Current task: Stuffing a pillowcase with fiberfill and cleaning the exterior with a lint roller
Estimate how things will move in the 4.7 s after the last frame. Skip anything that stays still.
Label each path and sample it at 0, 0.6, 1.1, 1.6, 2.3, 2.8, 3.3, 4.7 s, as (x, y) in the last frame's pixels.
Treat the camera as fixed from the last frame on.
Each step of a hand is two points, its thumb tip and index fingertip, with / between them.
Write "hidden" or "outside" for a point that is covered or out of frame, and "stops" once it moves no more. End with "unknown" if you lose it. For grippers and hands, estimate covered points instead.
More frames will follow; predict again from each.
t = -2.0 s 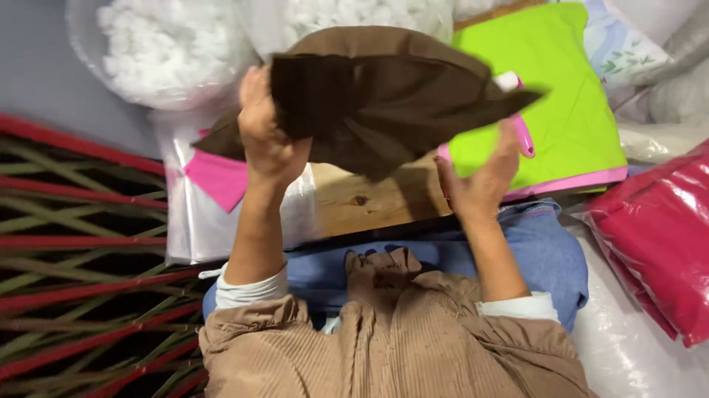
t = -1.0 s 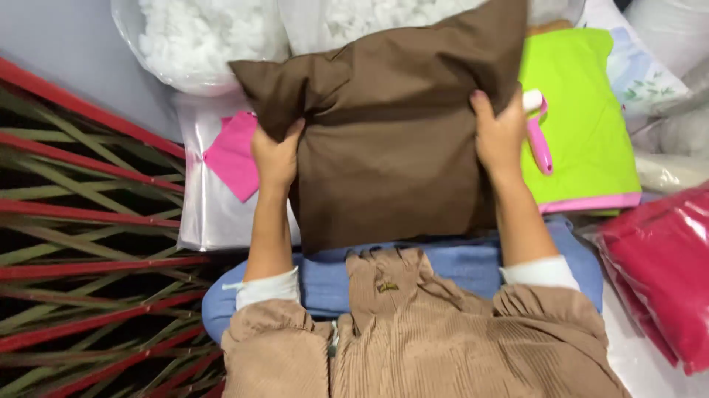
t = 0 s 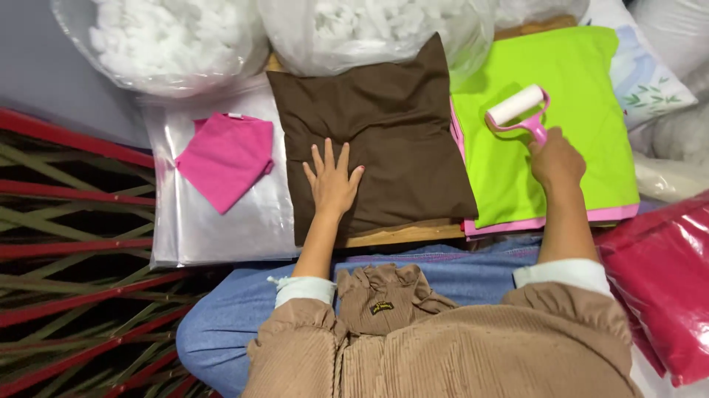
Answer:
pink lint roller: (527, 119) (441, 166) (392, 155) (391, 109) (404, 103) (395, 181) (442, 203) (472, 86)
left hand: (362, 168)/(344, 146) (342, 182)/(320, 159) (345, 159)/(329, 135) (340, 125)/(320, 99) (342, 128)/(328, 107) (350, 191)/(335, 171) (361, 206)/(357, 190) (321, 132)/(303, 118)
right hand: (531, 141)/(546, 145) (469, 177)/(468, 156) (422, 169)/(411, 150) (419, 118)/(411, 100) (438, 124)/(436, 99) (424, 187)/(413, 171) (455, 213)/(456, 197) (499, 103)/(505, 80)

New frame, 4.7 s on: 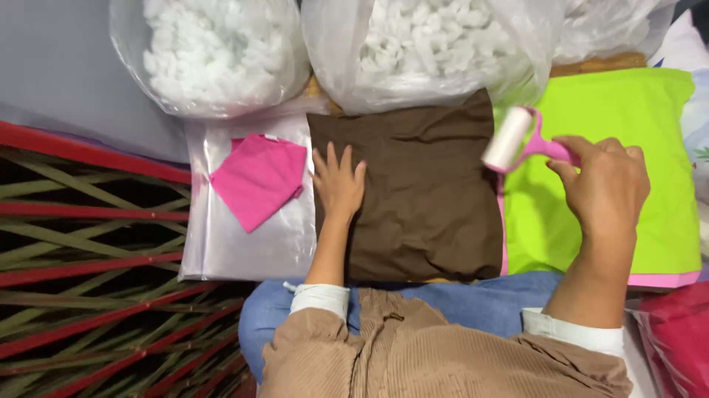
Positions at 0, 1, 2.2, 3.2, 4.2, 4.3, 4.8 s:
pink lint roller: (530, 144) (436, 223) (459, 188) (489, 126) (518, 236) (455, 256) (447, 264)
left hand: (364, 165)/(348, 148) (378, 205)/(364, 181) (376, 183)/(358, 158) (383, 151)/(377, 133) (373, 230)/(357, 206) (385, 233)/(370, 209) (398, 230)/(383, 204)
right hand: (556, 164)/(565, 142) (464, 234)/(457, 213) (495, 200)/(491, 176) (512, 131)/(514, 118) (545, 250)/(547, 230) (482, 270)/(482, 246) (475, 272)/(468, 254)

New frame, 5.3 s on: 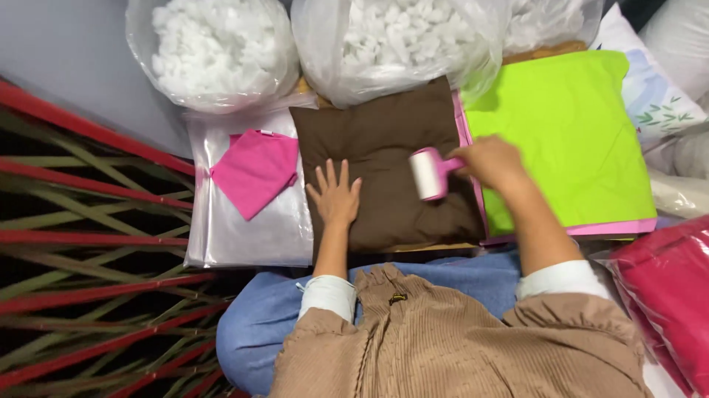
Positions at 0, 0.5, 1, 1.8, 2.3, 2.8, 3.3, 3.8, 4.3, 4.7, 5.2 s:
brown stuffed pillow: (388, 171) (388, 171) (388, 171) (388, 171) (418, 165) (442, 159) (388, 171) stops
pink lint roller: (439, 170) (473, 127) (460, 110) (539, 153) (539, 153) (539, 153) (539, 153) (525, 156) (474, 198) (444, 194) (397, 176)
left hand: (360, 181)/(345, 163) (350, 150)/(332, 133) (367, 130)/(350, 110) (443, 167)/(455, 161) (418, 121)/(425, 132) (333, 174)/(355, 119) (350, 150)/(333, 98) (385, 202)/(367, 179) (378, 205)/(359, 184) (360, 199)/(359, 199) (357, 173)/(342, 155)
right hand: (459, 174)/(457, 160) (499, 132)/(498, 120) (486, 125)/(492, 104) (441, 206)/(464, 190) (496, 166)/(498, 140) (580, 156)/(573, 125) (505, 105)/(519, 68) (538, 173)/(551, 171) (504, 208)/(504, 191) (473, 202)/(472, 188) (422, 185)/(419, 170)

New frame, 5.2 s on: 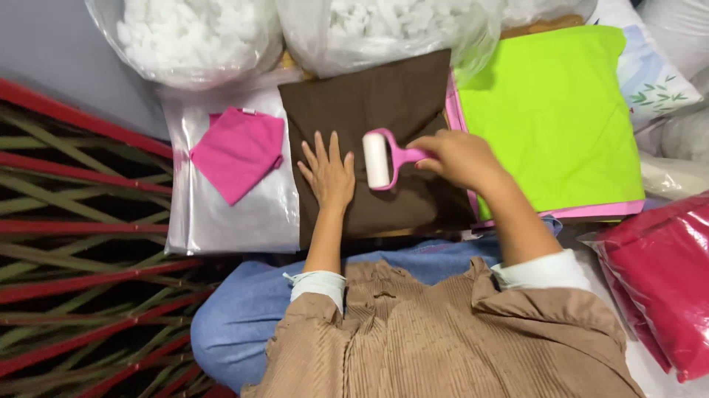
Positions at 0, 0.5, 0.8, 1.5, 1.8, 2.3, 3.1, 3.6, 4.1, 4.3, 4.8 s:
pink lint roller: (394, 158) (414, 114) (392, 93) (417, 74) (458, 97) (446, 169) (448, 198) (411, 202) (422, 201) (456, 185) (418, 182)
left hand: (351, 156)/(334, 137) (354, 135)/(342, 117) (358, 108)/(346, 88) (345, 110)/(327, 91) (348, 134)/(332, 119) (365, 185)/(347, 161) (368, 198)/(352, 175) (371, 188)/(356, 164) (363, 191)/(351, 169) (360, 187)/(342, 164) (373, 179)/(358, 154)
right hand: (421, 167)/(417, 151) (437, 118)/(436, 105) (423, 101)/(417, 84) (446, 82)/(451, 63) (480, 96)/(483, 84) (474, 176)/(473, 159) (479, 202)/(475, 186) (439, 207)/(434, 189) (446, 201)/(444, 186) (482, 191)/(486, 175) (445, 189)/(444, 172)

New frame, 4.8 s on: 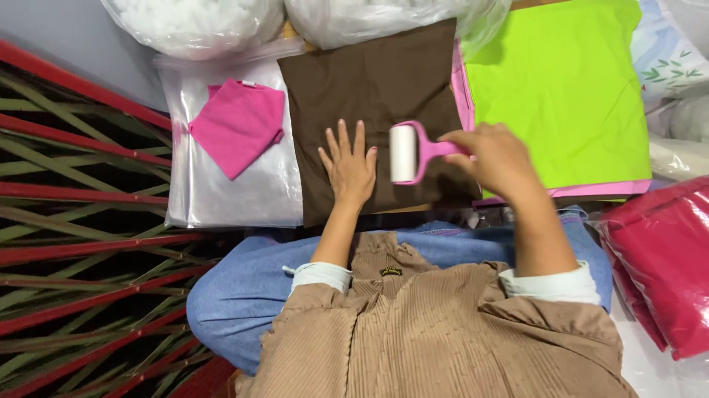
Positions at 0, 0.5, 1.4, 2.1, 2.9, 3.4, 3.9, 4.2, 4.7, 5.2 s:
pink lint roller: (421, 150) (420, 129) (427, 80) (417, 34) (411, 124) (429, 151) (464, 154) (435, 166) (469, 156) (464, 130)
left hand: (375, 149)/(361, 124) (370, 146)/(356, 121) (357, 104)/(344, 82) (369, 65)/(360, 40) (371, 147)/(358, 126) (368, 162)/(356, 140) (364, 168)/(351, 144) (365, 171)/(354, 147) (358, 165)/(342, 145) (354, 146)/(337, 123)
right hand: (449, 160)/(449, 143) (446, 135)/(445, 118) (451, 80)/(451, 64) (440, 37)/(441, 22) (437, 129)/(436, 113) (451, 154)/(452, 141) (489, 160)/(489, 146) (459, 172)/(457, 157) (493, 160)/(494, 146) (490, 136)/(492, 122)

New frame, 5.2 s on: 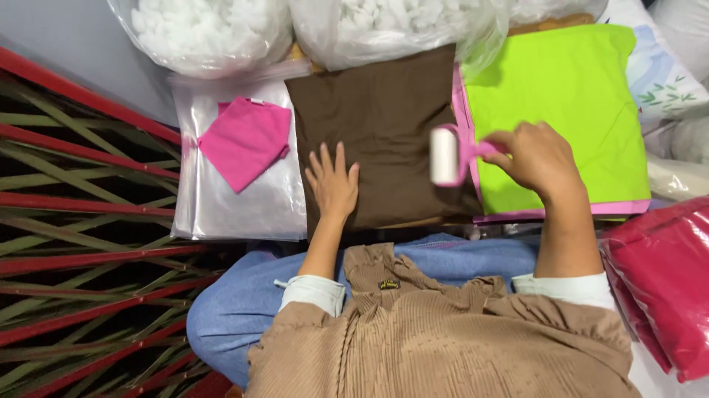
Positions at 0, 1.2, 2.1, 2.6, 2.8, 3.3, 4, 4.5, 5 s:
brown stuffed pillow: (382, 142) (382, 142) (411, 163) (398, 114) (394, 133) stops
pink lint roller: (462, 153) (542, 106) (542, 106) (542, 106) (542, 106) (542, 106) (421, 130) (478, 161) (488, 165)
left hand: (356, 167)/(340, 145) (388, 173)/(372, 150) (328, 126)/(330, 116) (347, 209)/(356, 180) (374, 189)/(365, 168) (395, 157)/(384, 133) (360, 161)/(348, 141) (372, 170)/(360, 150) (368, 173)/(365, 170)
right hand: (487, 159)/(489, 145) (443, 198)/(439, 158) (493, 106)/(493, 94) (463, 174)/(452, 168) (449, 179)/(447, 164) (490, 122)/(502, 103) (446, 139)/(443, 123) (507, 169)/(505, 154) (516, 172)/(516, 157)

